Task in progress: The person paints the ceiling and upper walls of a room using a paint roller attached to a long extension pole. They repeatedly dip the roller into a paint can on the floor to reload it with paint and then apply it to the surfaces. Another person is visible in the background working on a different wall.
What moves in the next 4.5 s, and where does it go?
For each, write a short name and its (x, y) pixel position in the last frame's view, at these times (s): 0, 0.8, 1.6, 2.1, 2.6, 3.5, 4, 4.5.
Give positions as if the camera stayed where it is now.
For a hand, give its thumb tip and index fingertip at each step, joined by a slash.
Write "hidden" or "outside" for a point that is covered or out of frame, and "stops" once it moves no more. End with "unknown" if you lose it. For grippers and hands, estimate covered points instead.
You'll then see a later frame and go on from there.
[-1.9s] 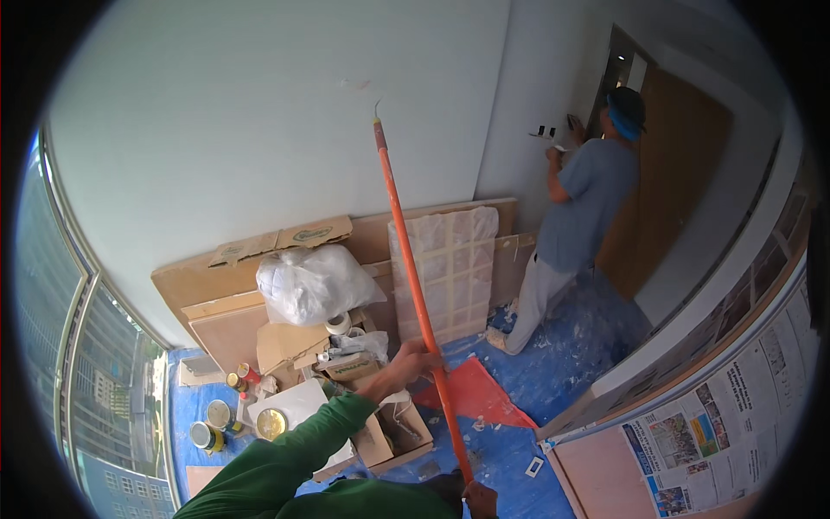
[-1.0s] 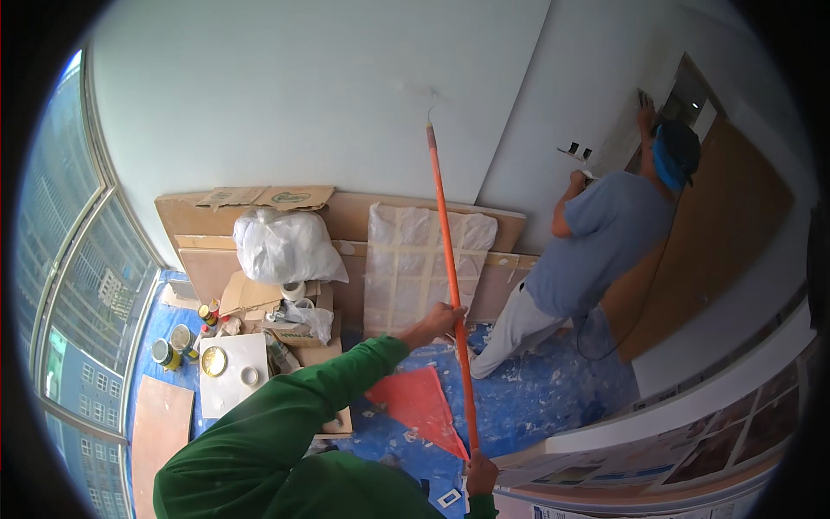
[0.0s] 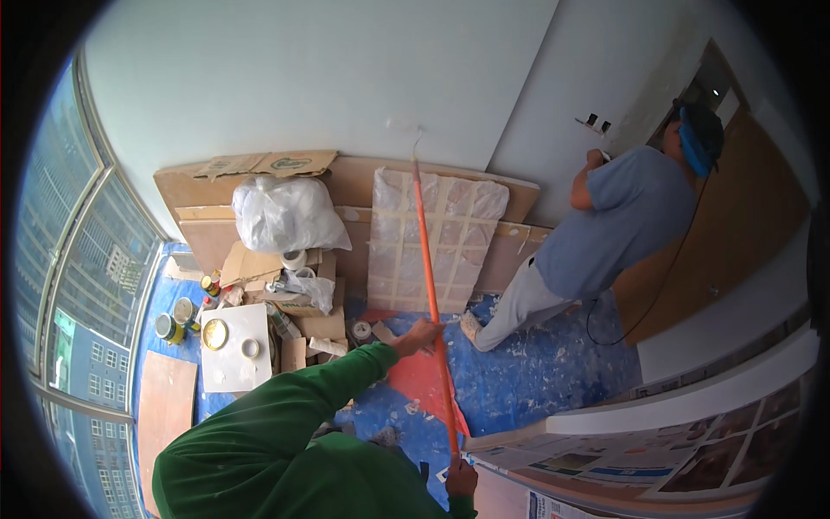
paint roller with orange extension pole: (433, 304) (440, 280) (444, 254) (429, 297) (435, 291) (452, 253) (443, 308) (469, 303)
left hand: (443, 323)/(440, 337) (451, 309)/(447, 324) (455, 290)/(451, 303) (441, 323)/(437, 336) (446, 315)/(442, 329) (464, 290)/(460, 304) (453, 331)/(449, 345) (479, 321)/(476, 337)
right hand: (455, 456)/(453, 468) (459, 448)/(454, 459) (459, 432)/(456, 440) (451, 452)/(451, 463) (456, 446)/(453, 457) (468, 428)/(463, 439) (467, 455)/(464, 467) (486, 449)/(481, 460)

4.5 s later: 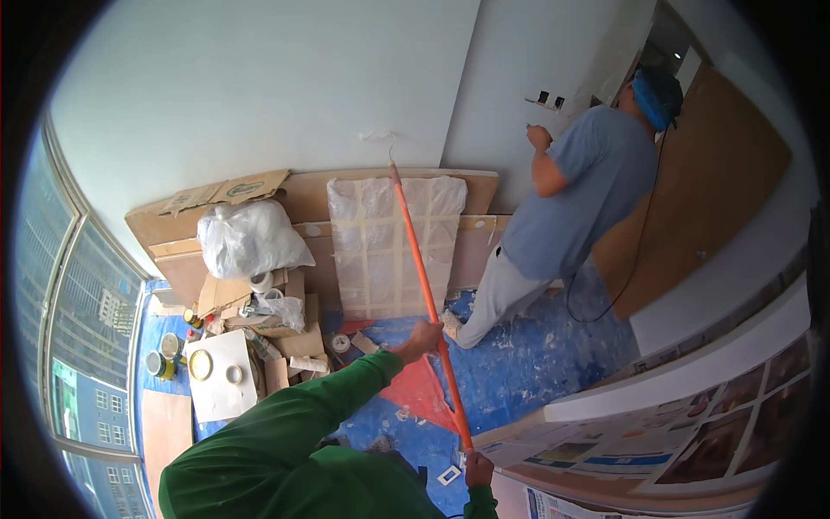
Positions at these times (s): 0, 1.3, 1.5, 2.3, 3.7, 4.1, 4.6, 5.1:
paint roller with orange extension pole: (431, 304) (410, 300) (411, 315) (409, 237) (366, 267) (352, 199) (353, 283) (355, 310)
left hand: (442, 321)/(442, 338) (424, 325)/(424, 343) (421, 332)/(422, 348) (418, 267)/(420, 288) (376, 303)/(381, 320) (358, 229)/(366, 249) (363, 318)/(368, 336) (365, 336)/(369, 355)
right hand: (470, 450)/(468, 462) (453, 451)/(454, 463) (453, 458)/(454, 469) (445, 423)/(442, 433) (408, 440)/(407, 448) (388, 394)/(390, 405) (394, 450)/(399, 460) (394, 463)/(401, 472)

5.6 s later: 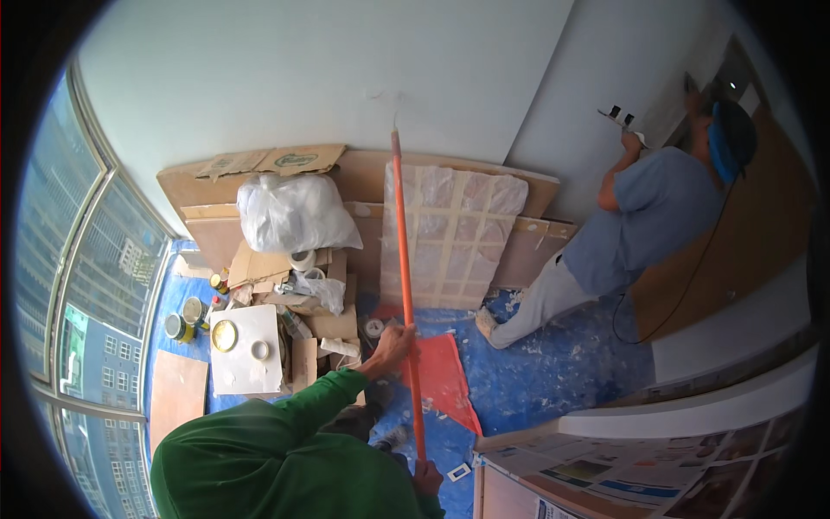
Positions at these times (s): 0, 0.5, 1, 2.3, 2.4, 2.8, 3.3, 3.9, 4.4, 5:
paint roller with orange extension pole: (406, 285) (414, 198) (407, 273) (419, 223) (420, 214) (419, 223) (410, 232) (401, 209) (405, 204) (399, 248)
left hand: (412, 324)/(413, 346) (419, 240)/(420, 262) (416, 316)/(415, 334) (425, 270)/(426, 292) (426, 259)/(428, 280) (425, 272)/(425, 292) (415, 282)/(418, 300) (406, 258)/(409, 277) (406, 200)/(411, 219) (402, 241)/(403, 261)
right hand: (419, 460)/(421, 468) (417, 406)/(418, 413) (422, 453)/(426, 461) (423, 426)/(424, 431) (423, 418)/(424, 423) (428, 423)/(429, 431) (418, 424)/(418, 431) (408, 404)/(409, 410) (414, 412)/(416, 419) (406, 436)/(407, 442)

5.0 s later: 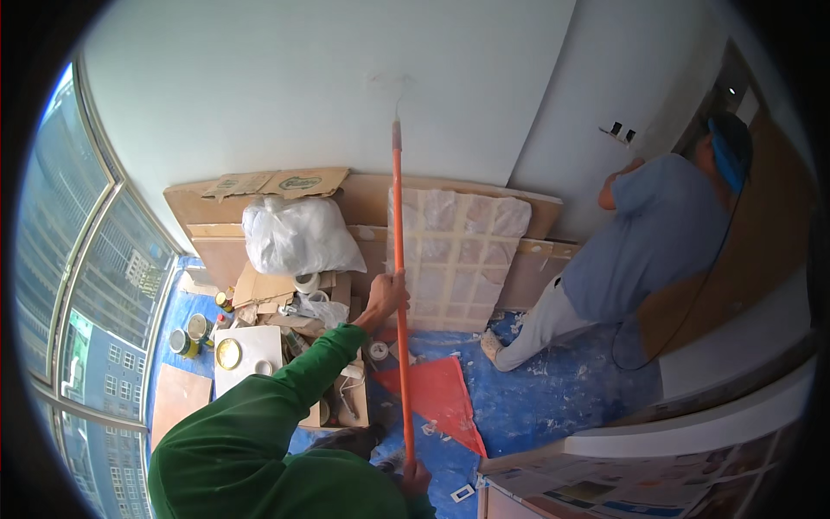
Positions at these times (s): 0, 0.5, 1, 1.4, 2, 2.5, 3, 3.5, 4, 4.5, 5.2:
paint roller with orange extension pole: (399, 272) (396, 232) (398, 227) (396, 294) (396, 318) (396, 317) (394, 279) (399, 214) (412, 287) (424, 260) (432, 266)
left hand: (402, 266)/(404, 286) (398, 229)/(402, 249) (400, 229)/(404, 248) (398, 296)/(400, 316) (400, 313)/(402, 331) (399, 310)/(401, 330) (397, 284)/(396, 304) (401, 204)/(404, 226) (416, 294)/(417, 314) (426, 271)/(426, 294) (439, 270)/(438, 291)
right hand: (407, 458)/(408, 463) (405, 432)/(407, 437) (405, 434)/(408, 440) (407, 471)/(411, 479) (404, 482)/(409, 489) (404, 483)/(409, 489) (401, 469)/(405, 473) (406, 422)/(408, 428) (421, 478)/(426, 481) (422, 460)/(425, 465) (434, 459)/(436, 466)

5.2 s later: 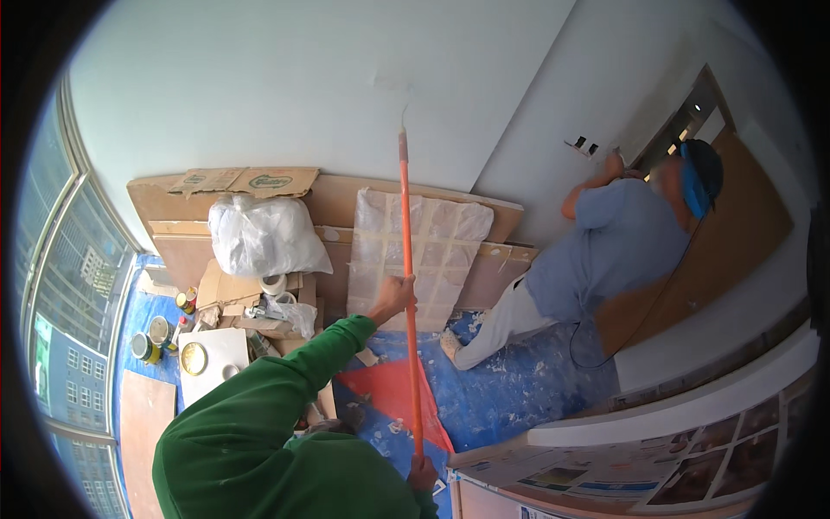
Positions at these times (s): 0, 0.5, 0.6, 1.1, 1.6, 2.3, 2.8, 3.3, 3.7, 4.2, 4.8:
paint roller with orange extension pole: (407, 270) (415, 305) (423, 294) (397, 300) (261, 196) (354, 245) (380, 342) (358, 336) (335, 320) (363, 256) (356, 236)
left hand: (415, 274)/(414, 294) (430, 350)/(429, 363) (442, 363)/(439, 373) (398, 352)/(416, 350) (271, 277)/(316, 287) (315, 378)/(321, 386) (348, 444)/(348, 455) (299, 452)/(292, 464) (285, 389)/(273, 401) (321, 294)/(304, 307) (320, 260)/(302, 269)
right hand: (415, 455)/(417, 462) (419, 496)/(422, 500) (419, 492)/(424, 493) (416, 440)/(425, 424) (399, 418)/(399, 410) (391, 396)/(385, 397) (415, 348)/(382, 346) (371, 319)/(360, 317) (384, 270)/(372, 266) (408, 224)/(398, 221) (408, 211)/(401, 207)

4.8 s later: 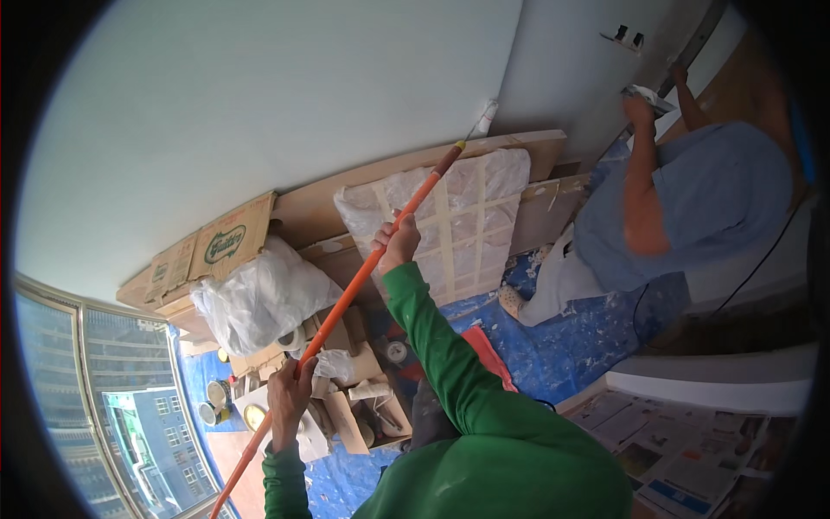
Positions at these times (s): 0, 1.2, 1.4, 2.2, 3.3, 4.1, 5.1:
paint roller with orange extension pole: (344, 301) (278, 331) (283, 335) (262, 343) (285, 336) (386, 374) (435, 350)
left hand: (312, 362)/(298, 379) (257, 428)/(254, 440) (263, 432)/(261, 446) (248, 440)/(246, 451) (273, 437)/(271, 448) (394, 517)/outside (478, 475)/(478, 486)
right hand: (407, 217)/(394, 213) (304, 272)/(291, 275) (305, 278)/(293, 281) (278, 290)/(267, 295) (301, 284)/(289, 291) (395, 305)/(378, 311) (417, 278)/(407, 284)

